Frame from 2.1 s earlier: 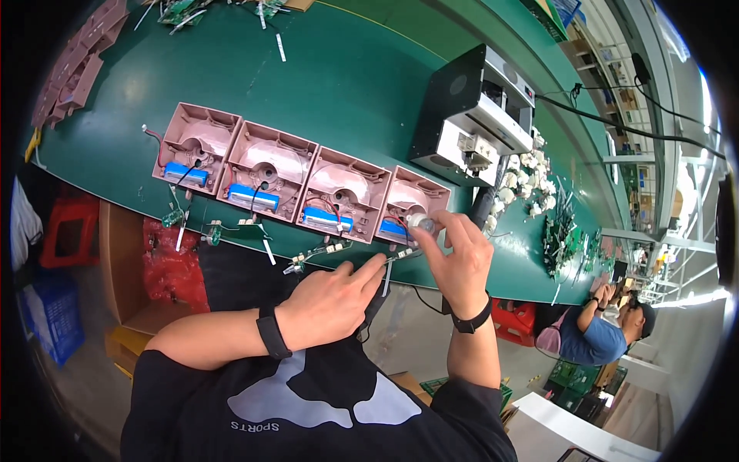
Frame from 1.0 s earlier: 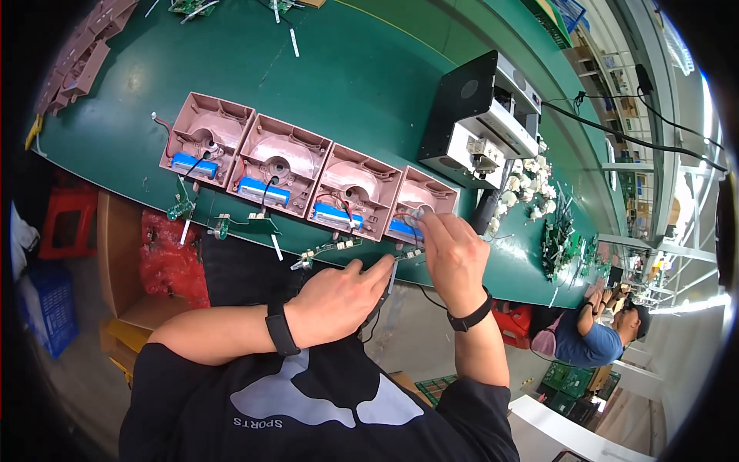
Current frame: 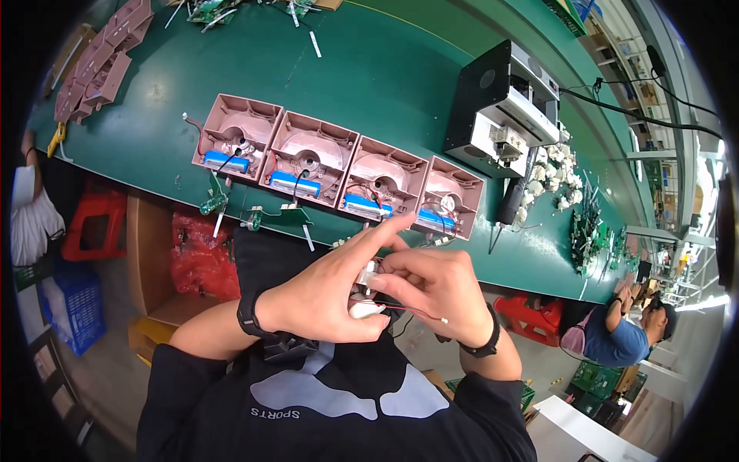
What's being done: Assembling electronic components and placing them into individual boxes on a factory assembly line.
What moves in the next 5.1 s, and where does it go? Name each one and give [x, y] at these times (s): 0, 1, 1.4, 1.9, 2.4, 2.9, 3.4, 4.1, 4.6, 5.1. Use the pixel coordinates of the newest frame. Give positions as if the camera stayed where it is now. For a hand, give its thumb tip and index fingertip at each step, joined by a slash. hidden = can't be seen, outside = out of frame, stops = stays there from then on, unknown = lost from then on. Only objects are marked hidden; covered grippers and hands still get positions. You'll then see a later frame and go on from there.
small white and silver motor with wires: [369, 275] [370, 273] [462, 273] [347, 289] [349, 275] [375, 269] [438, 227] [386, 193] stops
left hand: [378, 319]/[408, 211] [331, 222]/[367, 231] [302, 255]/[319, 243] [350, 302]/[364, 257] [337, 263]/[352, 268] [344, 271]/[349, 265] [349, 286]/[369, 264] [348, 272]/[362, 243] [348, 272]/[363, 242] [331, 276]/[345, 235]
right hand: [386, 277]/[388, 269] [354, 295]/[367, 237] [474, 292]/[445, 249] [343, 314]/[348, 268] [347, 294]/[360, 265] [375, 287]/[393, 258] [434, 241]/[448, 221] [393, 204]/[398, 186] [391, 208]/[394, 189] [402, 214]/[392, 193]

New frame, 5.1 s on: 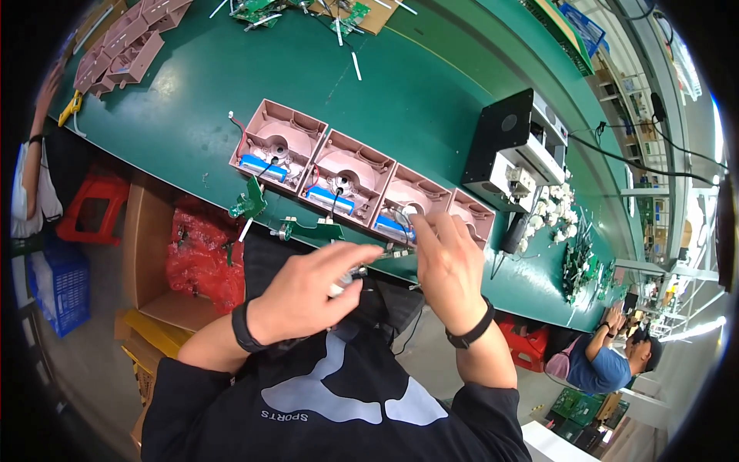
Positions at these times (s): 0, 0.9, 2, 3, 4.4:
small white and silver motor with wires: hidden [332, 300] [346, 300] [352, 186] [348, 186]
small white and silver motor with wires: hidden hidden [315, 295] hidden [286, 299]
left hand: [356, 290]/[375, 252] [365, 343]/[368, 247] [362, 327]/[351, 273] [322, 250]/[328, 213] [288, 260]/[310, 212]
right hand: [423, 237]/[417, 218] [347, 304]/[350, 276] [355, 313]/[358, 283] [351, 198]/[357, 172] [317, 282]/[305, 268]

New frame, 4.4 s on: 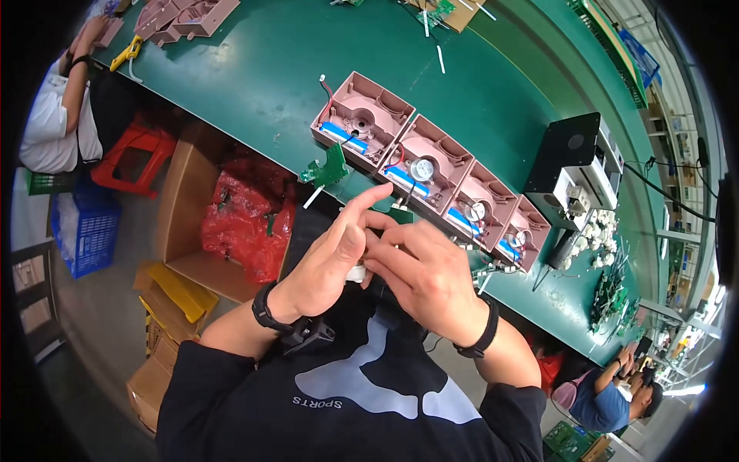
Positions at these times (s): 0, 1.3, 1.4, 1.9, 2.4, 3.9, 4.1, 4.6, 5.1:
small white and silver motor with wires: [356, 273] [367, 125] [370, 127] [382, 127] [380, 138] stops
black electric screwdriver: [562, 249] [562, 249] [562, 249] [562, 249] [562, 249] [649, 286] [637, 287] [620, 280] [659, 285]
left hand: [368, 232]/[386, 192] [344, 139]/[354, 115] [345, 138]/[358, 117] [350, 137]/[363, 111] [345, 111]/[351, 63] [345, 125]/[347, 74] stops
right hand: [382, 263]/[374, 245] [461, 269]/[475, 252] [480, 276]/[497, 260] [545, 301]/[552, 295] [568, 236]/[589, 221] [639, 263]/[637, 259] [620, 266]/[621, 261] [602, 259]/[605, 255] [649, 257]/[648, 251]

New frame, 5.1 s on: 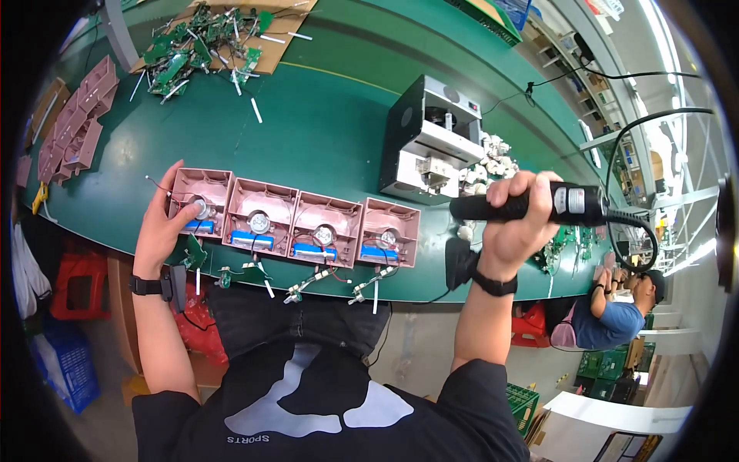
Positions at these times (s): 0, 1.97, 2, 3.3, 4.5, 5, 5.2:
black electric screwdriver: [531, 204] [511, 163] [509, 158] [370, 219] [377, 107] [290, 175] [299, 189]
left hand: [195, 207]/[182, 161] [202, 219]/[189, 177] [202, 219]/[189, 177] [203, 216]/[188, 174] [209, 219]/[197, 179] stops
right hand: [531, 176]/[529, 171] [527, 135]/[526, 134] [522, 131]/[522, 131] [390, 208]/[409, 184] [465, 110]/[466, 108] [369, 200]/[390, 162] [380, 212]/[402, 173]

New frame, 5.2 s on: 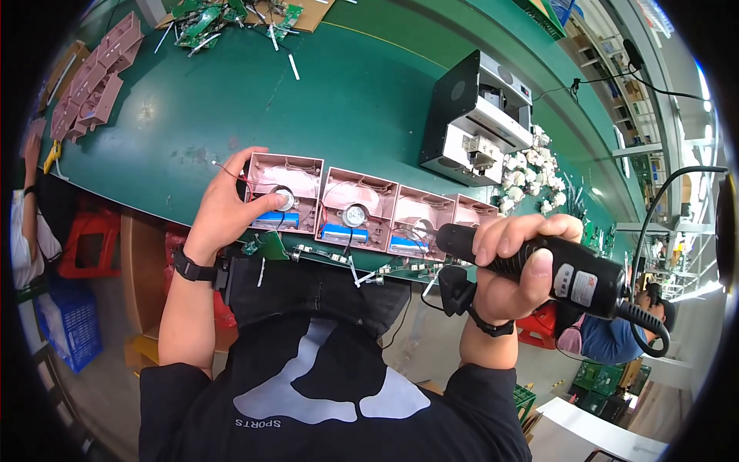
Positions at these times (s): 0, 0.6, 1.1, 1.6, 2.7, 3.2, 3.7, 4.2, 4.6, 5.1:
black electric screwdriver: [535, 266] [501, 254] [496, 241] [572, 242] [469, 255] [454, 236] [451, 220] [578, 169] [505, 276] [428, 227]
pink plastic housing with blue battery: [284, 193] [284, 192] [286, 196] [287, 193] [292, 194] [292, 192] [289, 190] [290, 191] [294, 190] [302, 191]
left hand: [279, 199]/[264, 152] [276, 197]/[262, 148] [283, 203]/[267, 156] [277, 200]/[264, 150] [287, 201]/[267, 152] [286, 200]/[266, 148] [287, 201]/[269, 150] [282, 200]/[267, 149] [289, 196]/[272, 145] [295, 198]/[278, 148]
right hand: [541, 262]/[549, 222] [488, 248]/[509, 218] [480, 232]/[498, 212] [598, 227]/[595, 209] [450, 251]/[475, 211] [423, 223]/[451, 193] [435, 207]/[456, 189] [586, 139]/[578, 140] [527, 261]/[527, 221] [400, 217]/[426, 180]

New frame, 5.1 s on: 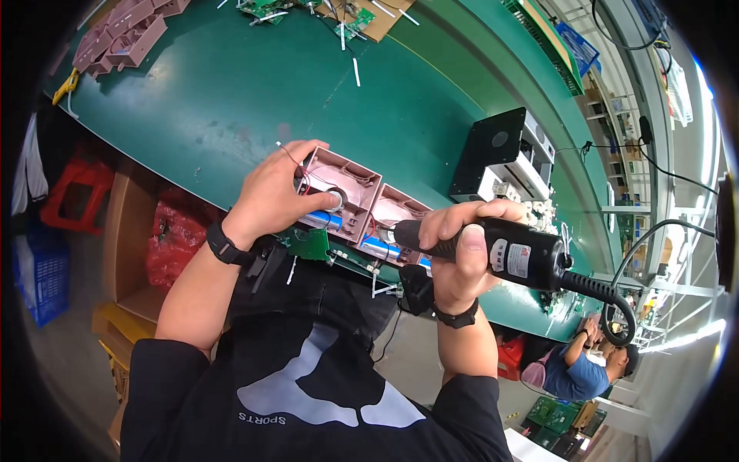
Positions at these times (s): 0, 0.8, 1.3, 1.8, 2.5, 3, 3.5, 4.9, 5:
black electric screwdriver: [485, 246] [585, 259] [575, 263] [461, 222] [434, 210] [559, 268] [585, 225] [468, 216] [465, 222]
pink plastic housing with blue battery: [338, 194] [332, 194] [342, 192] [349, 192] [345, 194] [344, 203] [351, 207] [368, 207] [368, 205]
left hand: [330, 200]/[322, 146] [327, 200]/[320, 147] [335, 200]/[325, 147] [341, 201]/[332, 147] [343, 202]/[333, 150] [339, 208]/[336, 154] [342, 217]/[333, 150] [372, 231]/[359, 162] [371, 230]/[358, 161]
right hand: [465, 234]/[487, 207] [595, 238]/[596, 230] [599, 240]/[589, 230] [436, 199]/[456, 174] [389, 188]/[418, 166] [549, 242]/[559, 230] [592, 207]/[588, 207] [438, 199]/[458, 171] [436, 201]/[457, 172]

